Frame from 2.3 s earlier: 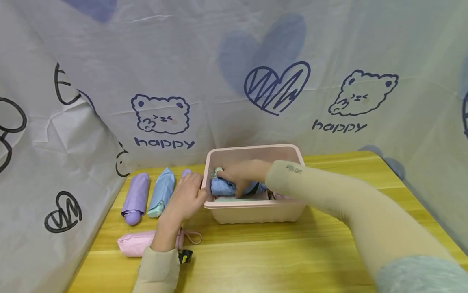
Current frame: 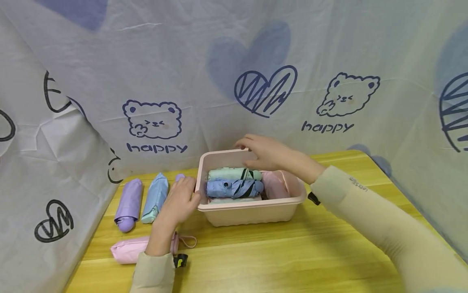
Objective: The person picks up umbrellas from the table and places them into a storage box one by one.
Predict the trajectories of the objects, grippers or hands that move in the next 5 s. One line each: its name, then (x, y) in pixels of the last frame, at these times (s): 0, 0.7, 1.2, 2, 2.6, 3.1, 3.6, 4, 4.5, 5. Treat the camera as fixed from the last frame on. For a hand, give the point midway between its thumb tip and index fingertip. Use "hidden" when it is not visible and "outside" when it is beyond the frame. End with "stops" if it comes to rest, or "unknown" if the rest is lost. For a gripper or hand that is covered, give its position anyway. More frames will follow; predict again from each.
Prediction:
pink folded umbrella with strap: (140, 249) (140, 249) (140, 249) (140, 249) (140, 249) (140, 249) (140, 249) (140, 249) (140, 249) (152, 248)
left hand: (198, 189) (198, 189) (198, 189) (198, 189) (197, 190) (197, 189) (191, 186) (173, 192) (169, 219) (166, 241)
right hand: (238, 155) (269, 158) (288, 167) (292, 180) (289, 177) stops

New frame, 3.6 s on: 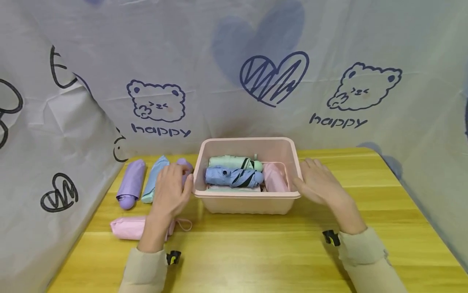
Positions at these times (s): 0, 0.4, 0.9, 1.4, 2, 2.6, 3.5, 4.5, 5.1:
pink folded umbrella with strap: (138, 228) (138, 228) (138, 228) (148, 227) (149, 222) (153, 219) (160, 215) (177, 188) (214, 169)
left hand: (189, 171) (172, 175) (167, 201) (164, 221) (165, 222) (167, 219) (174, 214) (193, 189) (224, 175)

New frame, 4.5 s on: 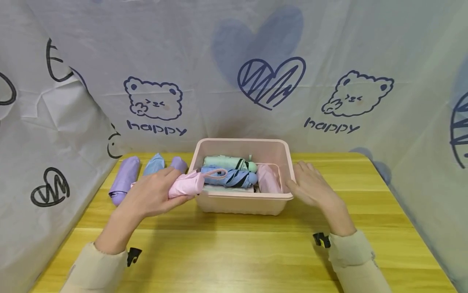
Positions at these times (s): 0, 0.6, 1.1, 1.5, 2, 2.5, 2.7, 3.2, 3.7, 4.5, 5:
pink folded umbrella with strap: (172, 186) (209, 170) (233, 175) (236, 177) (240, 181) (240, 187) (240, 188) (237, 185) (229, 183) stops
left hand: (187, 188) (218, 175) (236, 180) (238, 181) (238, 184) (232, 185) (233, 183) (237, 183) (236, 178) (222, 168) (191, 163)

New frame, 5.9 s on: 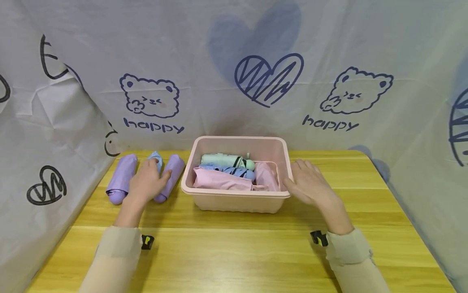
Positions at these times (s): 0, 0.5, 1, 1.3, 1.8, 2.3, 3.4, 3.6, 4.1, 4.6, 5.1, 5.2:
purple folded umbrella: (171, 175) (172, 173) (171, 174) (171, 174) (170, 175) (169, 175) (164, 163) (165, 159) (173, 152) (194, 149) (210, 149) (212, 148)
left hand: (165, 164) (173, 167) (173, 172) (173, 172) (171, 170) (168, 170) (162, 158) (163, 154) (172, 147) (194, 147) (209, 146) (211, 145)

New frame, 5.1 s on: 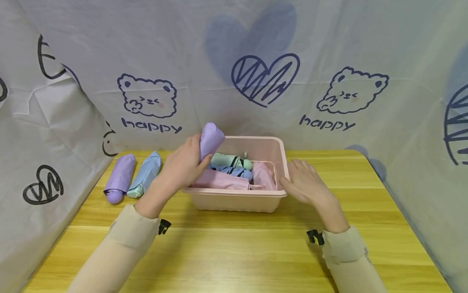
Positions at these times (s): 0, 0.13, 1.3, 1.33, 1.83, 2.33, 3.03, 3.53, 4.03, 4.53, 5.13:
purple folded umbrella: (206, 148) (209, 148) (251, 159) (252, 159) (255, 165) (261, 172) stops
left hand: (206, 146) (208, 145) (249, 156) (249, 156) (259, 161) (265, 170) (265, 173) (265, 152) (258, 135) (224, 130) (172, 140)

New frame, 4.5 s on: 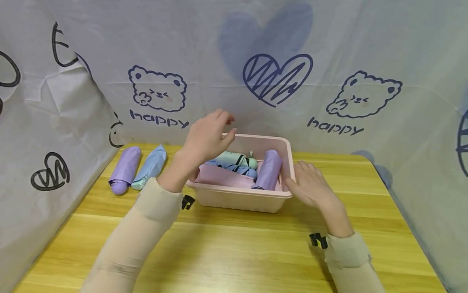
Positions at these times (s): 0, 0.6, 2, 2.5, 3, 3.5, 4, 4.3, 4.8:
light blue sleeved umbrella: (150, 167) hidden (155, 165) (155, 163) (155, 161) (161, 156) (163, 144) (166, 139) (195, 127)
left hand: (232, 128) (180, 135) (159, 159) (157, 158) (155, 152) (158, 145) (157, 135) (161, 131) (198, 122)

